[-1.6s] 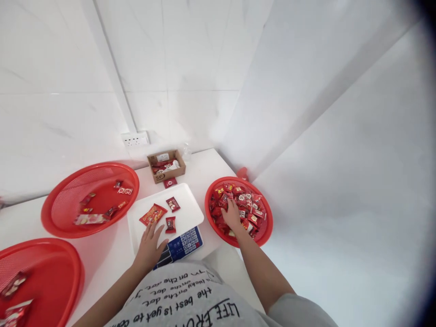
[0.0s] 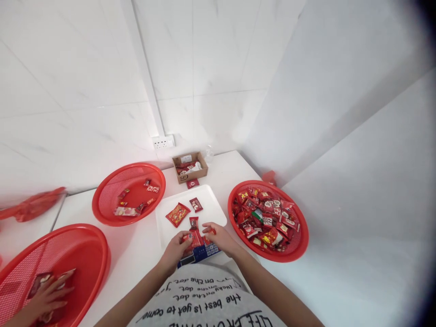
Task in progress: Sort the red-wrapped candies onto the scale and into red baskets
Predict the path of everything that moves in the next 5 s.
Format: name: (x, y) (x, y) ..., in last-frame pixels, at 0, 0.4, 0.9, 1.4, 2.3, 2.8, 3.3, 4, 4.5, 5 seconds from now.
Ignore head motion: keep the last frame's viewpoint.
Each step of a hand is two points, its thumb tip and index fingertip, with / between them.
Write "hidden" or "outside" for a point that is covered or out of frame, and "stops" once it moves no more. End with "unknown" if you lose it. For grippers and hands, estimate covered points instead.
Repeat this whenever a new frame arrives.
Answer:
small orange candy packet: (210, 231) (203, 215) stops
red candy packet: (196, 238) (180, 231) (187, 228) stops
red candy packet with white ends: hidden hidden hidden hidden hidden hidden (249, 218) (202, 237) (189, 211) (189, 209)
small orange-red candy packet: hidden hidden hidden hidden hidden hidden hidden (210, 249) (221, 240) (246, 216)
left hand: (194, 236)/(193, 234) (182, 234)/(178, 225) (188, 231)/(191, 224) (185, 237)/(189, 225) (189, 242)/(192, 230) (189, 242)/(191, 233) (188, 243)/(191, 235) (198, 233)/(198, 233) (185, 219)/(181, 215) (187, 235)/(191, 222)
right hand: (205, 234)/(201, 225) (210, 224)/(209, 212) (204, 236)/(198, 221) (197, 223)/(194, 208) (237, 225)/(235, 221) (238, 223)/(236, 222) (247, 212)/(245, 213) (200, 238)/(201, 237) (214, 226)/(213, 229) (243, 215)/(246, 208)

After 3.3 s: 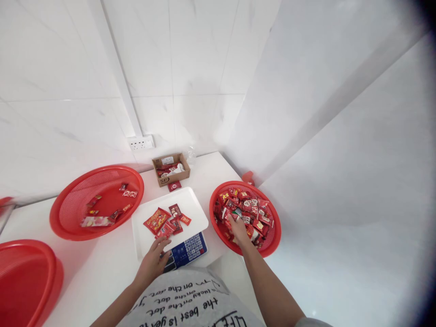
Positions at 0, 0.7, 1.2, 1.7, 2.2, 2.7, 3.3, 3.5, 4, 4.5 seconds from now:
red candy packet: (166, 230) (166, 230) (166, 230) (167, 232) (160, 244) (155, 252) (160, 250) (173, 246) (225, 223) hidden
red candy packet with white ends: (229, 219) (181, 243) (168, 216) (169, 214) (169, 214) (166, 216) (166, 225) (165, 226) (168, 223) hidden
small orange-red candy packet: hidden (189, 256) (201, 245) (226, 217) hidden hidden hidden hidden hidden hidden
left hand: (167, 251)/(170, 243) (177, 240)/(178, 239) (164, 226)/(160, 221) (167, 242)/(170, 228) (152, 250)/(160, 234) (153, 258)/(158, 244) (157, 254)/(160, 242) (176, 255)/(178, 244) (175, 237)/(175, 217) (183, 232)/(183, 217)
right hand: (227, 213)/(225, 214) (178, 245)/(180, 244) (193, 231)/(193, 234) (223, 217)/(226, 209) (207, 229)/(209, 217) (172, 219)/(165, 209) (171, 226)/(168, 220) (171, 246)/(165, 244) (220, 224)/(226, 212) (219, 229)/(220, 222)

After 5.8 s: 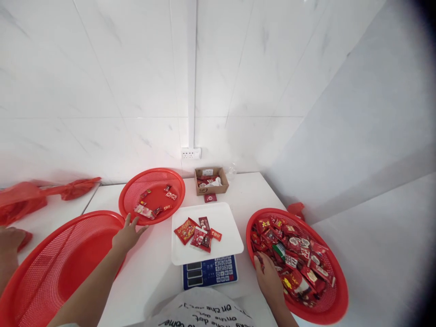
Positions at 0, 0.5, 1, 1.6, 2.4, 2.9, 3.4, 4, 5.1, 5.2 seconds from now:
red plastic basket: (152, 196) (132, 199) (81, 212) stops
red plastic basket: (65, 270) (65, 270) (65, 270) (113, 272) (140, 217) (152, 193) stops
large orange-red snack packet: (186, 231) (186, 231) (186, 231) (186, 231) (186, 231) (186, 231) (186, 231) (192, 225) (171, 192) (171, 192)
left hand: (146, 225)/(139, 217) (140, 223)/(131, 223) (107, 224)/(97, 221) (135, 227)/(140, 222) unknown

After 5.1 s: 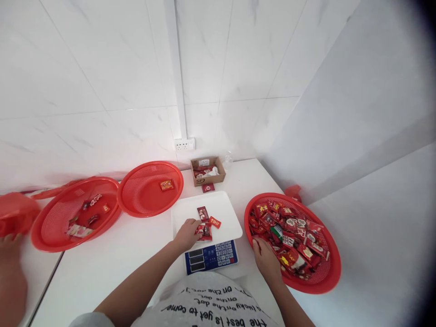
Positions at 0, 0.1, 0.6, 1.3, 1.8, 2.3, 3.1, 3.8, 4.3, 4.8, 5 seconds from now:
dark red candy packet with white print: (202, 213) (202, 213) (202, 213) (204, 214) hidden hidden hidden hidden hidden (161, 197) (161, 197)
small red and black candy: (207, 233) (207, 233) (207, 233) hidden hidden hidden hidden (191, 219) (172, 213) (153, 208) (153, 208)
small orange candy packet: (215, 223) (215, 223) (215, 223) (215, 223) (214, 224) (213, 222) (213, 224) (197, 217) (182, 207) (169, 199) (169, 199)
red candy packet with white ends: (201, 230) (200, 229) (165, 198) (150, 188) stops
left hand: (200, 235)/(203, 223) (199, 235)/(201, 223) (174, 199)/(163, 193) (216, 234)/(216, 224) (210, 225)/(213, 223) (208, 226)/(210, 228) (211, 226)/(210, 224) (196, 219)/(193, 222) (165, 194)/(160, 189) (203, 235)/(203, 228) (206, 237)/(206, 231)
right hand: (255, 242)/(252, 239) (255, 242)/(252, 239) (255, 242)/(252, 240) (255, 242)/(252, 240) (255, 241)/(251, 241) (255, 242)/(252, 241) (255, 242)/(252, 242) (255, 242)/(252, 241) (255, 240)/(251, 240) (255, 239)/(250, 230) (259, 238)/(256, 224)

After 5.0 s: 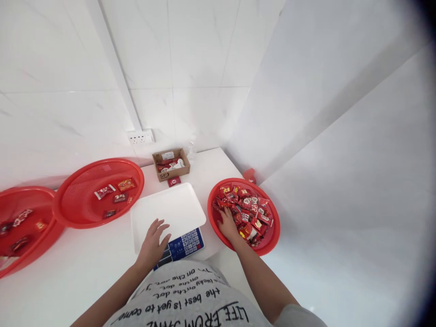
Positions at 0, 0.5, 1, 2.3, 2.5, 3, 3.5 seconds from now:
handful of red-wrapped candies: hidden hidden (220, 212) (179, 229) (171, 223) (166, 218) (166, 218)
left hand: (168, 234)/(169, 227) (176, 236)/(178, 230) (186, 238)/(187, 233) (176, 224)/(178, 223) (161, 222)/(163, 221) (151, 221)/(152, 217) (170, 235)/(170, 222)
right hand: (221, 221)/(219, 210) (219, 213)/(219, 197) (218, 214)/(216, 210) (185, 228)/(180, 217) (178, 222)/(178, 206) (182, 221)/(183, 209) (215, 224)/(212, 217)

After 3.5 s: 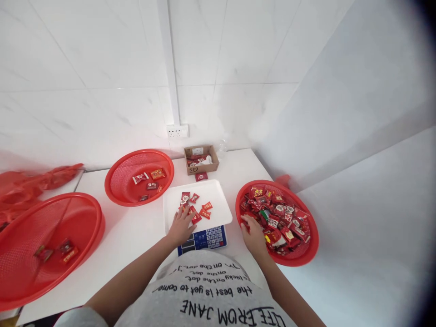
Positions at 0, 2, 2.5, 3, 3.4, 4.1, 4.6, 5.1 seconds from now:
right hand: (243, 224)/(240, 217) (250, 227)/(250, 221) (250, 227)/(250, 222) (250, 227)/(249, 220) (204, 228)/(200, 219) (203, 212)/(200, 201) (242, 211)/(242, 203) (245, 223)/(241, 221)

